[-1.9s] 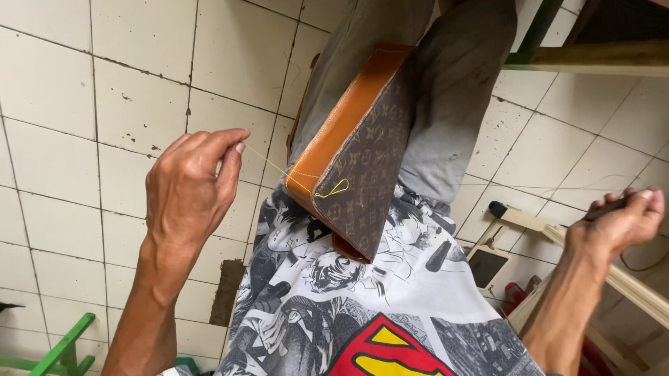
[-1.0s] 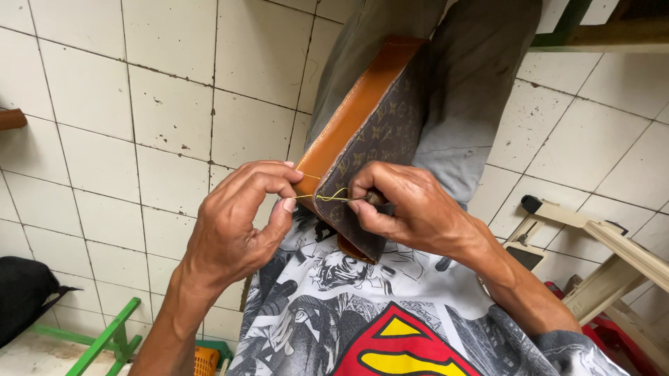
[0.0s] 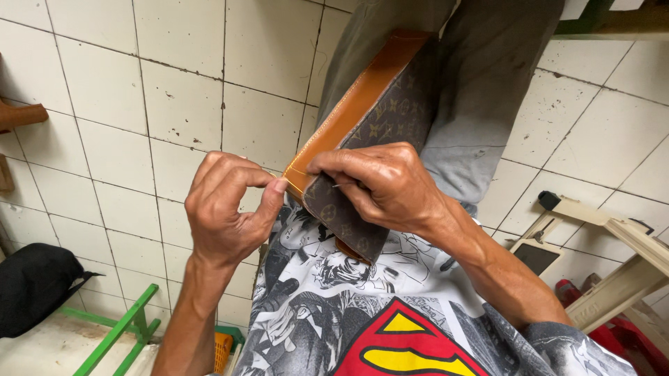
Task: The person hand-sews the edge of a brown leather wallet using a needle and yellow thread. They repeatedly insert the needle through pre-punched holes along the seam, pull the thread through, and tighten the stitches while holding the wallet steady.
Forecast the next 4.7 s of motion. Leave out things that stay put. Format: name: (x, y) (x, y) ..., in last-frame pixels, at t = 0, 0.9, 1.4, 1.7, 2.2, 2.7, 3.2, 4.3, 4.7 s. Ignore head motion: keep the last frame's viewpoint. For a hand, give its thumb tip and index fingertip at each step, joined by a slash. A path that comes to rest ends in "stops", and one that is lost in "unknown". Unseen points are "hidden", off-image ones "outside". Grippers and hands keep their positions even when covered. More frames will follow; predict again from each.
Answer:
brown monogram leather wallet: (366, 134) (364, 138) (362, 142) (358, 152) (360, 150) (355, 143) (355, 143) (413, 161) (411, 157)
wooden-handled sewing awl needle: (347, 184) (331, 185) (336, 196) (375, 206) (438, 223) (308, 193) (309, 192) (433, 242) (429, 241)
yellow thread: (287, 178) (279, 178) (283, 180) (276, 170) stops
left hand: (280, 174)/(270, 188) (238, 199)/(238, 181) (299, 207)/(285, 191) (289, 204)/(285, 177) (293, 209)/(289, 181) (291, 206)/(288, 178) (293, 206)/(289, 178) (392, 246)/(383, 228) (393, 238)/(382, 222)
right hand: (342, 169)/(317, 167) (320, 170)/(298, 171) (322, 182)/(304, 171) (476, 211)/(511, 162) (417, 226)/(417, 190) (325, 214)/(310, 191) (328, 212)/(311, 190) (443, 254)/(433, 235) (442, 256)/(428, 233)

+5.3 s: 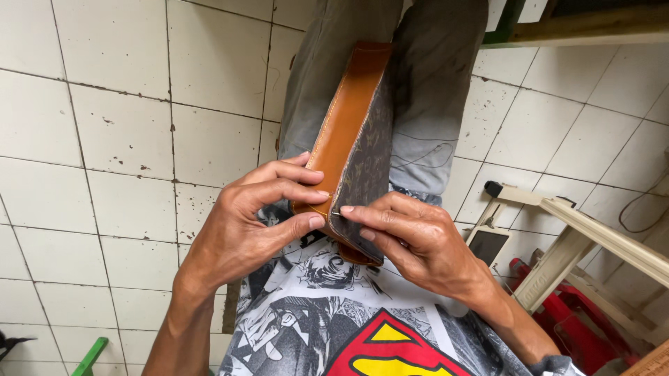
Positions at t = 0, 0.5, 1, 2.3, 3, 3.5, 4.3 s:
brown monogram leather wallet: (353, 151) (363, 153) (381, 157) (372, 154) (372, 155) (376, 152) (412, 152)
wooden-handled sewing awl needle: (343, 215) (374, 220) (405, 232) (414, 237) (412, 241) (418, 234) (477, 239)
yellow thread: (256, 179) (256, 179) (256, 179) (256, 179) (256, 179) (256, 179) (446, 241)
left hand: (320, 221)/(325, 198) (352, 229)/(352, 204) (385, 238)/(381, 220) (368, 236)/(362, 221) (368, 237)/(359, 220) (374, 237)/(367, 218) (443, 268)/(437, 267)
right hand: (367, 228)/(345, 209) (387, 239)/(374, 219) (415, 234)/(402, 228) (390, 231)/(391, 228) (387, 226)/(388, 227) (390, 230)/(392, 223) (451, 244)/(459, 234)

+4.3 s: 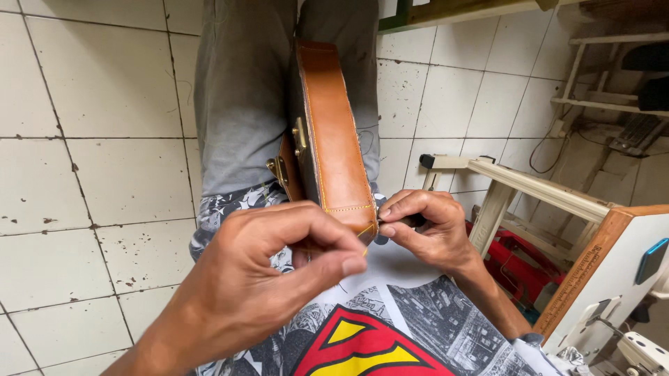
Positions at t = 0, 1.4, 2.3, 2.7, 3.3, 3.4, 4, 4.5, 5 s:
brown monogram leather wallet: (332, 146) (328, 149) (289, 160) (268, 172) (268, 172) (268, 172) (268, 172) (270, 164) (270, 164)
wooden-handled sewing awl needle: (406, 219) (392, 218) (374, 188) (278, 191) (325, 213) (317, 216) (298, 184) (279, 212) (324, 190)
yellow thread: (365, 235) (356, 235) (329, 204) (240, 216) (245, 224) (245, 224) (254, 228) (256, 231) (271, 230)
left hand: (364, 265)/(360, 264) (328, 230)/(347, 232) (270, 246)/(282, 225) (189, 235)/(211, 223) (179, 236)/(206, 226) (180, 234)/(206, 223) (171, 237)/(175, 205) (231, 250)/(234, 226) (240, 244)/(230, 239)
right hand: (383, 230)/(389, 218) (371, 229)/(379, 212) (375, 163)/(360, 182) (273, 172)/(262, 188) (317, 215)/(316, 208) (308, 216)/(304, 215) (290, 190)/(276, 166) (273, 203)/(274, 205) (306, 206)/(313, 194)

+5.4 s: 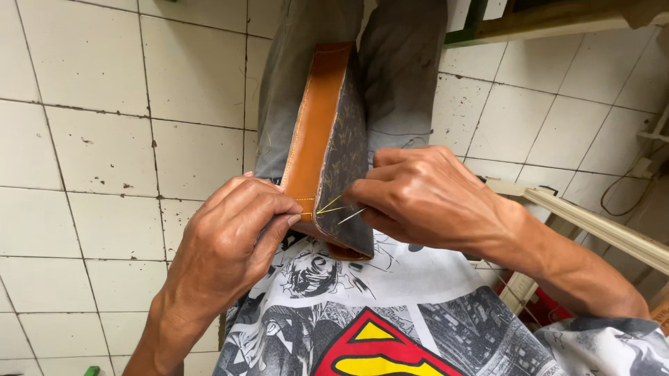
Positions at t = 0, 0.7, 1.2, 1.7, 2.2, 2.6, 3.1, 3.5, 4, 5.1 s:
brown monogram leather wallet: (332, 151) (325, 152) (328, 151) (328, 151) (328, 151) (328, 151) (328, 151) (328, 151) (322, 151) (305, 138)
wooden-handled sewing awl needle: (358, 213) (329, 213) (379, 190) (388, 183) (374, 188) (446, 156) (498, 155) (346, 194) (355, 208) (299, 177)
yellow thread: (326, 209) (312, 214) (319, 221) (314, 208) (319, 206) (316, 204) (302, 208) (300, 208) (293, 212) (248, 195)
left hand: (296, 210)/(294, 214) (289, 211)/(287, 210) (280, 208)/(281, 205) (274, 206)/(276, 207) (277, 207)/(276, 209) (260, 199)/(261, 202) (216, 208)/(225, 231) (234, 192)/(242, 214) (284, 217)/(272, 204) (232, 185)/(232, 203)
right hand: (371, 195)/(368, 200) (339, 208)/(342, 210) (361, 221)/(370, 204) (386, 190)/(375, 174) (370, 196)/(368, 187) (454, 136)/(466, 123) (489, 145)/(492, 138) (327, 208)/(332, 195) (342, 222)/(335, 210) (262, 180)/(273, 181)

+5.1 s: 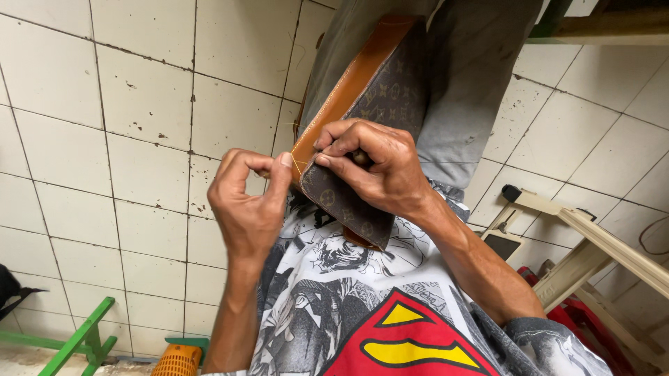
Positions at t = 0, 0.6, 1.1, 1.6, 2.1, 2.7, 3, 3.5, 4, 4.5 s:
brown monogram leather wallet: (364, 117) (365, 130) (362, 132) (364, 131) (362, 132) (365, 134) (388, 137) (420, 137) (417, 137) (409, 135)
wooden-handled sewing awl needle: (358, 158) (366, 189) (357, 176) (332, 181) (331, 180) (344, 188) (398, 201) (443, 221) (441, 225) (433, 220)
yellow thread: (298, 167) hidden hidden hidden hidden (410, 213) (410, 213) (410, 213) (410, 213) hidden
left hand: (284, 154)/(280, 173) (317, 198)/(310, 169) (316, 199)/(309, 169) (319, 199)/(310, 169) (319, 201)/(311, 169) (319, 194)/(325, 160) (368, 212)/(373, 185) (419, 227)/(423, 205) (416, 229)/(419, 210) (409, 224)/(405, 209)
right hand: (319, 155)/(330, 158) (351, 206)/(361, 200) (367, 203)/(352, 160) (357, 206)/(336, 179) (356, 201)/(335, 178) (371, 207)/(350, 190) (419, 216)/(405, 203) (453, 231)/(447, 224) (445, 227)/(442, 221) (434, 223)/(433, 215)

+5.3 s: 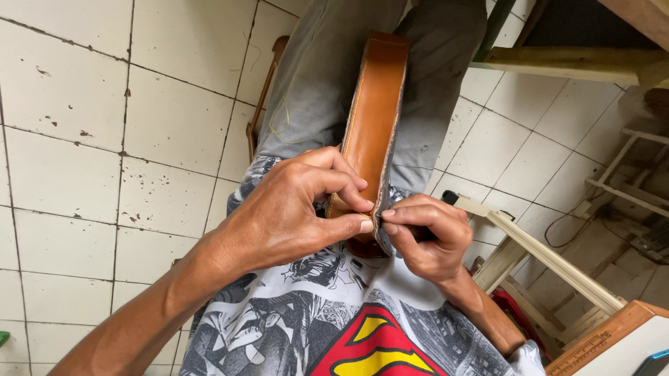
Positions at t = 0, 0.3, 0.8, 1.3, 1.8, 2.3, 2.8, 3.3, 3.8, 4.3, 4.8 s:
brown monogram leather wallet: (372, 144) (374, 144) (378, 140) (387, 143) (387, 149) (389, 147) (399, 144) (397, 142) (402, 150) stops
wooden-handled sewing awl needle: (408, 227) (409, 223) (405, 220) (408, 221) (403, 223) (405, 222) (414, 224) (415, 218) (424, 185) (434, 199) (418, 204)
yellow thread: hidden hidden (358, 208) (351, 225) (364, 214) (365, 215) (378, 221) (379, 210) (401, 190) (379, 195) (361, 199)
left hand: (373, 224)/(367, 212) (370, 225)/(367, 211) (364, 224)/(363, 202) (316, 244)/(317, 249) (357, 217)/(359, 211) (355, 224)/(360, 217) (371, 217)/(372, 233) (370, 217)/(369, 228) (368, 217)/(371, 220) (324, 196)/(344, 189) (294, 180)/(312, 170)
right hand: (386, 221)/(389, 217) (385, 222)/(387, 217) (380, 217)/(387, 213) (381, 222)/(391, 215) (381, 228)/(386, 217) (384, 223)/(391, 209) (394, 226)/(404, 213) (381, 221)/(398, 205) (429, 165)/(412, 179) (426, 191)/(408, 197) (407, 203)/(403, 198)

